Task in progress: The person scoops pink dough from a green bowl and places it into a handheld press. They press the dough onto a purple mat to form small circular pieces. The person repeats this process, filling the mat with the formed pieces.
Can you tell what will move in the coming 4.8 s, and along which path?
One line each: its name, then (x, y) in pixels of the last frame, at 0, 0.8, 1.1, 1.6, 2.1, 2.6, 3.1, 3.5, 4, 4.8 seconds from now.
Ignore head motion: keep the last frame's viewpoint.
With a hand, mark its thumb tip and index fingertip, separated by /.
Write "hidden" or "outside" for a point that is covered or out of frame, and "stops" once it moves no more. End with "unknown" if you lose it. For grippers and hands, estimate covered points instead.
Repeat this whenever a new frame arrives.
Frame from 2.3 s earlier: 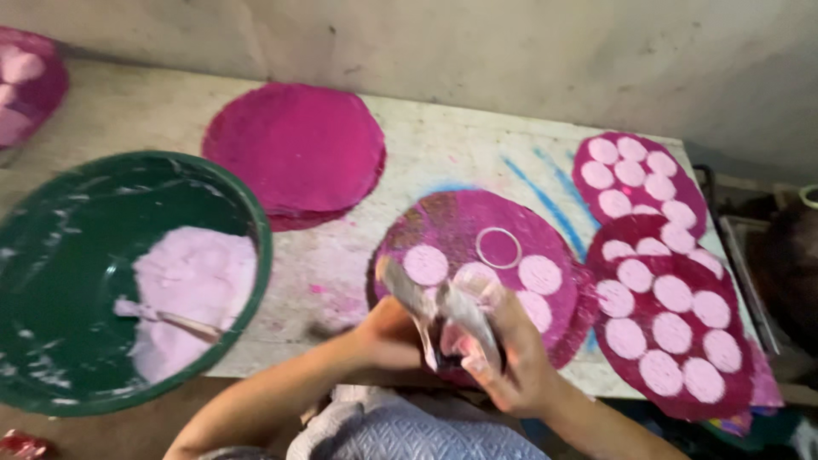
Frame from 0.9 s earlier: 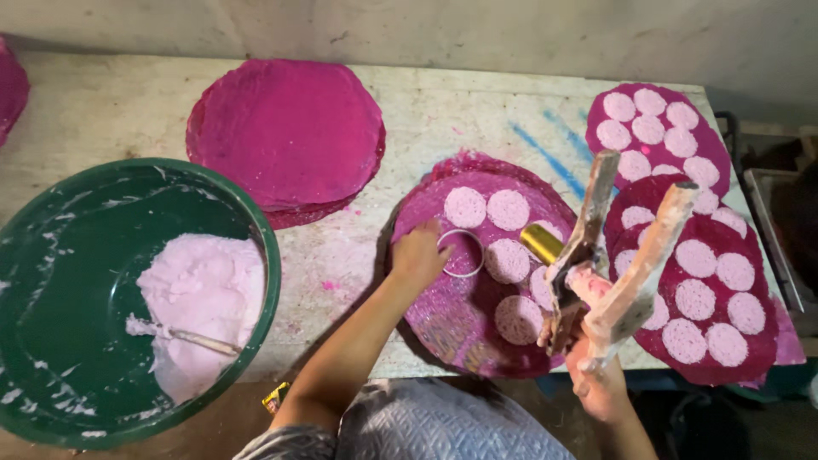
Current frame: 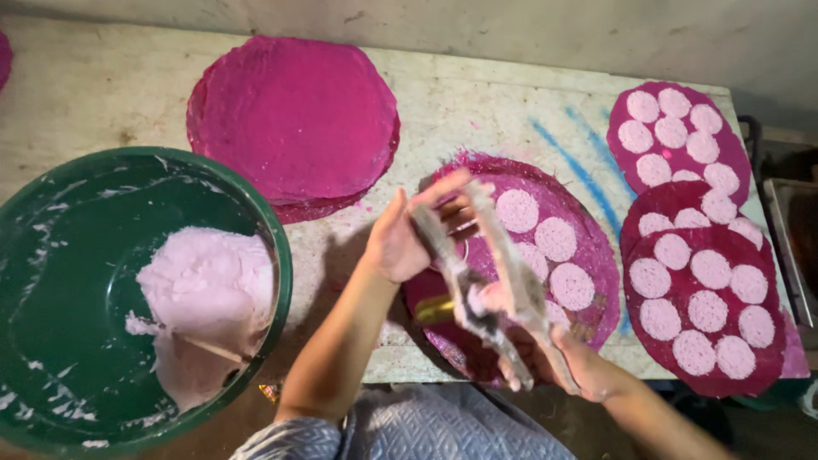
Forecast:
wooden dough press with brass nozzle: (492, 291) (455, 224) (463, 210) (448, 219) (460, 209) (517, 221) (573, 271) (595, 286) (601, 289) (512, 269)
thin white ring mold: (446, 250) (446, 250) (446, 250) (446, 250) (446, 250) (441, 246) (437, 247) (436, 249) (468, 284) (469, 281)
left hand: (401, 195)/(458, 182) (352, 172)/(370, 168) (370, 159)/(388, 158) (359, 157)/(376, 161) (367, 148)/(387, 151) (427, 255)/(432, 222) (434, 282)/(443, 259) (444, 279)/(430, 215) (472, 316)/(460, 241) (414, 177)/(440, 193)
right hand: (565, 332)/(511, 328) (499, 229)/(515, 277) (504, 221)/(515, 252) (491, 231)/(500, 267) (499, 224)/(502, 246) (569, 275)/(521, 272) (611, 339)/(559, 296) (628, 351)/(570, 302) (634, 350)/(584, 296) (559, 276)/(564, 327)

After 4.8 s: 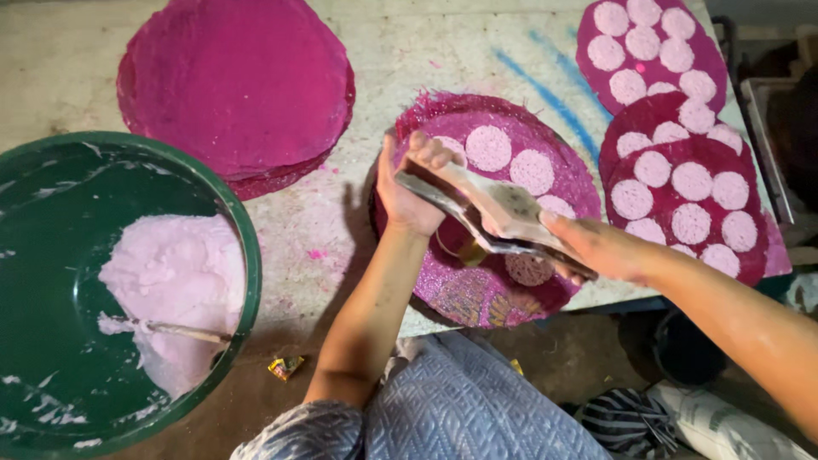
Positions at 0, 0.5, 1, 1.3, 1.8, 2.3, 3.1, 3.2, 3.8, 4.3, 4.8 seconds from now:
wooden dough press with brass nozzle: (498, 217) (468, 219) (460, 203) (482, 209) (488, 193) (515, 183) (616, 246) (614, 251) (627, 253) (596, 246) (476, 435)
thin white ring mold: (460, 236) (460, 236) (460, 236) (460, 236) (460, 236) (460, 236) (459, 234) (457, 237) (474, 247) (481, 292) (458, 300)
left hand: (383, 135)/(413, 149) (357, 163)/(379, 178) (345, 140)/(371, 157) (374, 150)/(391, 165) (381, 122)/(404, 138) (419, 212)/(423, 195) (466, 268)/(454, 198) (466, 269)/(455, 197) (484, 285)/(467, 213) (496, 319)/(491, 245) outside/(485, 417)
right hand: (547, 217)/(558, 268) (508, 218)/(530, 253) (494, 211)/(500, 228) (517, 212)/(526, 237) (531, 197)/(540, 227) (552, 205)/(546, 233) (635, 288)/(581, 289) (634, 290)/(581, 293) (645, 294)/(592, 290) (600, 296)/(578, 299) outside/(524, 387)

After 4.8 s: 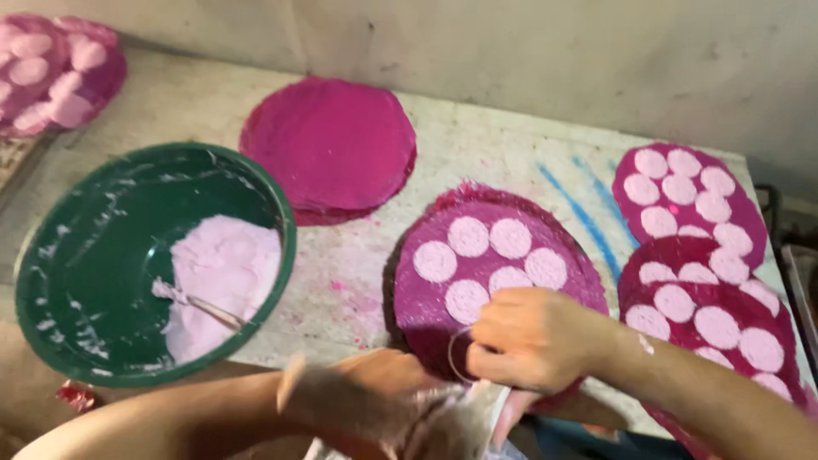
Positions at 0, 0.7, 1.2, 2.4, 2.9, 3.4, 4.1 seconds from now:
wooden dough press with brass nozzle: (441, 415) (135, 274) (30, 260) (94, 256) (83, 250) (73, 250) (7, 227)
dough-covered spatula: (204, 307) (215, 287) (223, 273) (188, 243) (111, 246) (94, 234) (107, 203)
left hand: (420, 447)/(456, 421) (71, 325)/(124, 313) (62, 258)/(32, 237) (111, 262)/(89, 222) (107, 269)/(100, 245) (97, 269)/(71, 222) (45, 233)/(14, 205)
right hand: (489, 452)/(487, 375) (265, 220)/(259, 211) (233, 285)/(234, 270) (179, 241)/(185, 239) (133, 256)/(118, 241) (101, 238)/(93, 225) (128, 231)/(112, 204)

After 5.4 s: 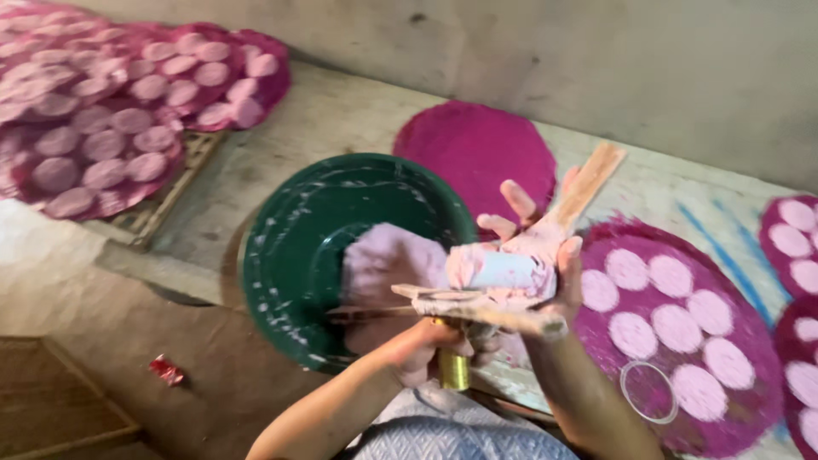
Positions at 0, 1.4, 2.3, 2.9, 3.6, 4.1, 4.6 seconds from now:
wooden dough press with brass nozzle: (492, 291) (747, 369) (718, 348) (713, 355) (758, 354) outside (784, 370)
thin white ring mold: (648, 391) (648, 391) (648, 391) (648, 391) (648, 391) (622, 355) (589, 329)
left hand: (462, 338)/(477, 303) (630, 283)/(646, 279) (616, 262)/(634, 268) (612, 267)/(627, 271) (653, 334)/(663, 306) (618, 389)/(638, 320) (604, 352)/(604, 283)
right hand: (581, 252)/(546, 181) (798, 417)/outside (755, 393)/(746, 440) (747, 387)/(740, 444) outside/(750, 421) outside outside/(744, 403)

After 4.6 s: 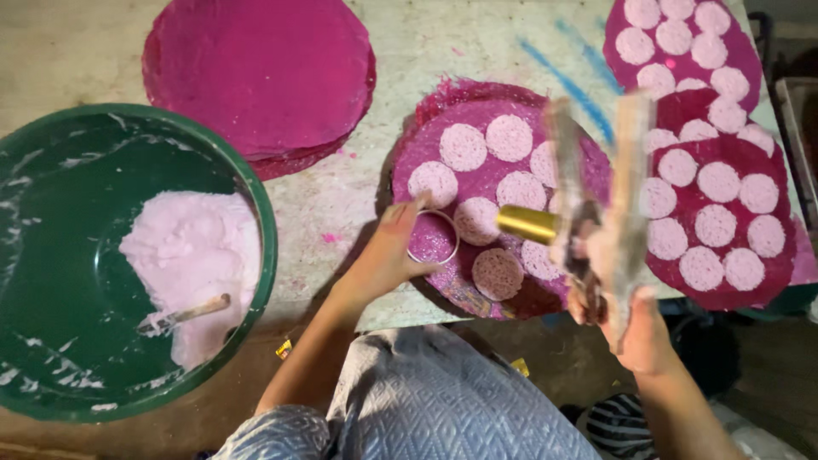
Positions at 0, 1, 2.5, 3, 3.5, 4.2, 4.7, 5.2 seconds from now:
wooden dough press with brass nozzle: (594, 236) (454, 204) (373, 107) (283, 146) (311, 151) stops
thin white ring mold: (431, 238) (434, 235) (434, 235) (438, 236) (442, 237) (356, 256) (369, 244) (369, 244)
purple mesh mat with gold pattern: (501, 207) (501, 207) (501, 207) (501, 207) (501, 207) (496, 216) (526, 215) (549, 218)
left hand: (444, 262)/(430, 182) (346, 153)/(368, 165) (185, 253)/(197, 203) (422, 287)/(382, 242) (456, 263)/(417, 209) (395, 228)/(378, 203) (419, 180)/(412, 168) (420, 164)/(414, 160)
right hand: (653, 285)/(578, 262) (495, 203)/(515, 227) (425, 152)/(409, 157) (320, 169)/(327, 158) (628, 192)/(634, 176) (605, 203)/(613, 192) (627, 199)/(633, 197) (637, 195)/(638, 194)

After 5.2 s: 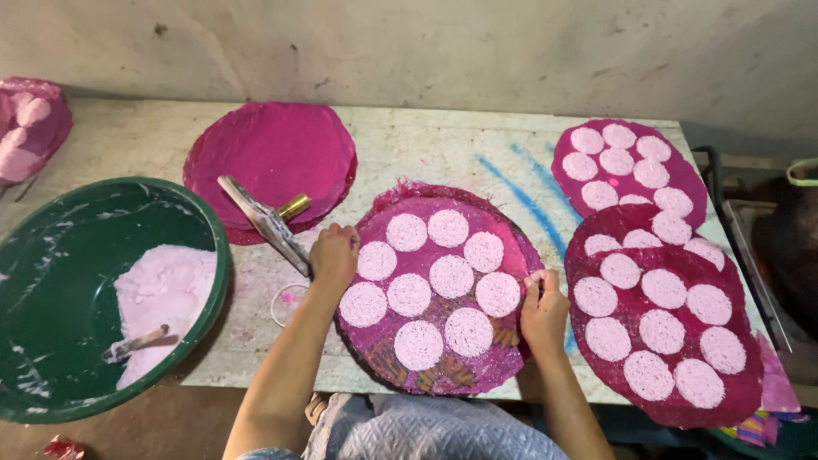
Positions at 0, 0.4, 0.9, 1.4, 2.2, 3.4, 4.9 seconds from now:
wooden dough press with brass nozzle: (271, 224) (271, 224) (271, 224) (271, 224) (271, 224) (382, 298) outside
purple mesh mat with gold pattern: (438, 291) (429, 291) (573, 217) (566, 184) (537, 174) stops
left hand: (354, 243)/(350, 239) (354, 228)/(346, 228) (489, 161)/(481, 162) (496, 141)/(490, 133) (280, 295)/(268, 282) (355, 334)/(352, 290) outside
right hand: (529, 279)/(533, 278) (531, 270)/(534, 268) (697, 160)/(701, 158) (669, 133)/(678, 124) (412, 266)/(408, 255) (412, 344)/(410, 313) (145, 352)/(142, 326)

